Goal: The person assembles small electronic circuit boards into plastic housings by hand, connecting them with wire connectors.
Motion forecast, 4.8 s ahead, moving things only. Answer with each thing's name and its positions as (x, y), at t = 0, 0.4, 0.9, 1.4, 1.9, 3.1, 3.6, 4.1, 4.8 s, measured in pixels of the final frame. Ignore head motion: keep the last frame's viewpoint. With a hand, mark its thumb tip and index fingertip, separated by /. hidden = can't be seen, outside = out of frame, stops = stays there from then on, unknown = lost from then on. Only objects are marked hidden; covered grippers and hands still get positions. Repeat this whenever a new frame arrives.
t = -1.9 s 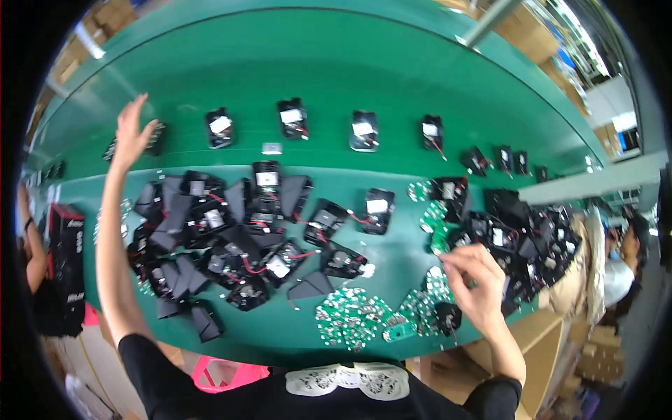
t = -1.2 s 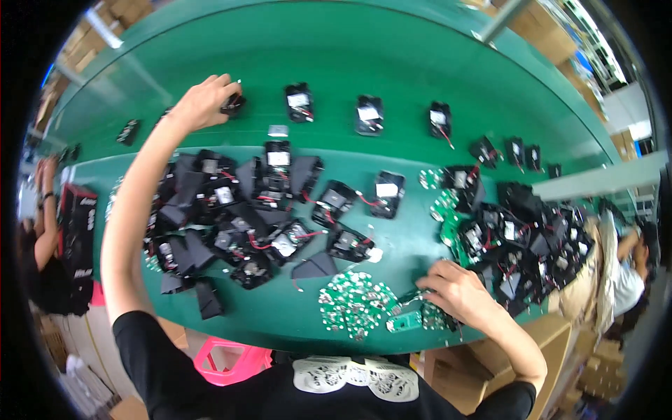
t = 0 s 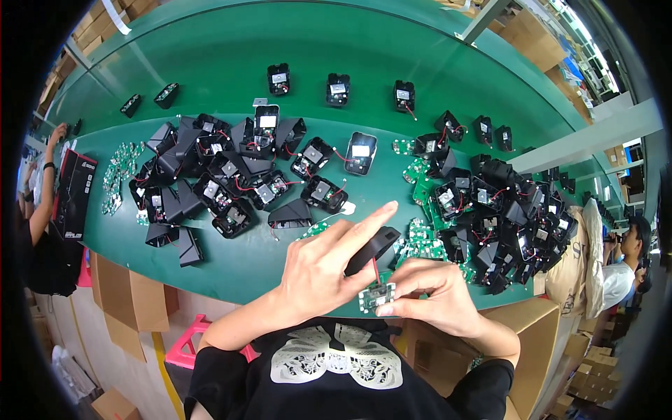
black plastic housing with red wire: (373, 249) (372, 249) (377, 251) (383, 255) (381, 257) (385, 267) (379, 264) (381, 267) (381, 259)
small green circuit board: (377, 297) (381, 293) (382, 291) (383, 289) (388, 274) (389, 273) (385, 268) (387, 269) hidden
left hand: (369, 258)/(393, 203) (370, 259)/(391, 201) (372, 261)/(396, 203) (366, 265)/(397, 213) (361, 283)/(386, 217) (380, 279)/(379, 237) (377, 276)/(379, 230) (378, 274)/(386, 232) (365, 267)/(388, 223)
right hand: (387, 308)/(383, 297) (386, 306)/(383, 295) (386, 304)/(382, 294) (386, 303)/(383, 294) (392, 290)/(394, 284) (395, 289)/(404, 285) (388, 282)/(398, 261) (384, 284)/(396, 253) (393, 292)/(395, 270)

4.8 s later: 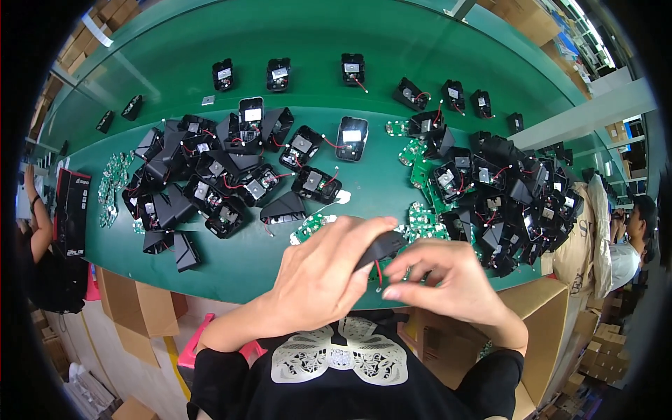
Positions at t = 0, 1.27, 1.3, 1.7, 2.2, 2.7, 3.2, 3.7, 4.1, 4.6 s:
black plastic housing with red wire: (381, 249) (389, 259) (388, 259) (390, 258) (393, 266) (387, 276) (387, 256) (383, 258) stops
small green circuit board: hidden (389, 258) (388, 258) (391, 257) (390, 268) (388, 278) (390, 261) hidden hidden hidden
left hand: (362, 260)/(384, 212) (383, 285)/(386, 219) (383, 285)/(385, 219) (388, 286)/(386, 218) (390, 286)/(392, 228) (380, 297)/(400, 244) (386, 277)/(381, 213) (382, 280)/(376, 219) stops
right hand: (394, 285)/(395, 261) (401, 273)/(399, 259) (401, 272)/(400, 258) (404, 270)/(403, 258) (404, 279)/(405, 265) (402, 300)/(398, 281) (399, 269)/(405, 249) (400, 272)/(396, 260) stops

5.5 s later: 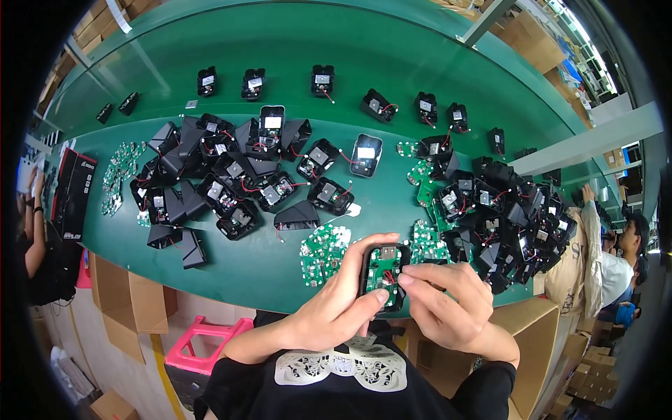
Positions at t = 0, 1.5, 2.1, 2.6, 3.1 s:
black plastic housing with red wire: (384, 275) (377, 259) (372, 250) (373, 254) (194, 79)
small green circuit board: (383, 276) (376, 259) (373, 258) (375, 264) (194, 79)
left hand: (382, 290)/(384, 233) (374, 273)/(378, 224) (377, 265)/(365, 213) (376, 272)/(369, 219) (193, 72)/(196, 68)
right hand: (418, 288)/(407, 275) (398, 268)/(397, 253) (387, 267)/(390, 248) (390, 268)/(386, 255) (431, 245)/(430, 231)

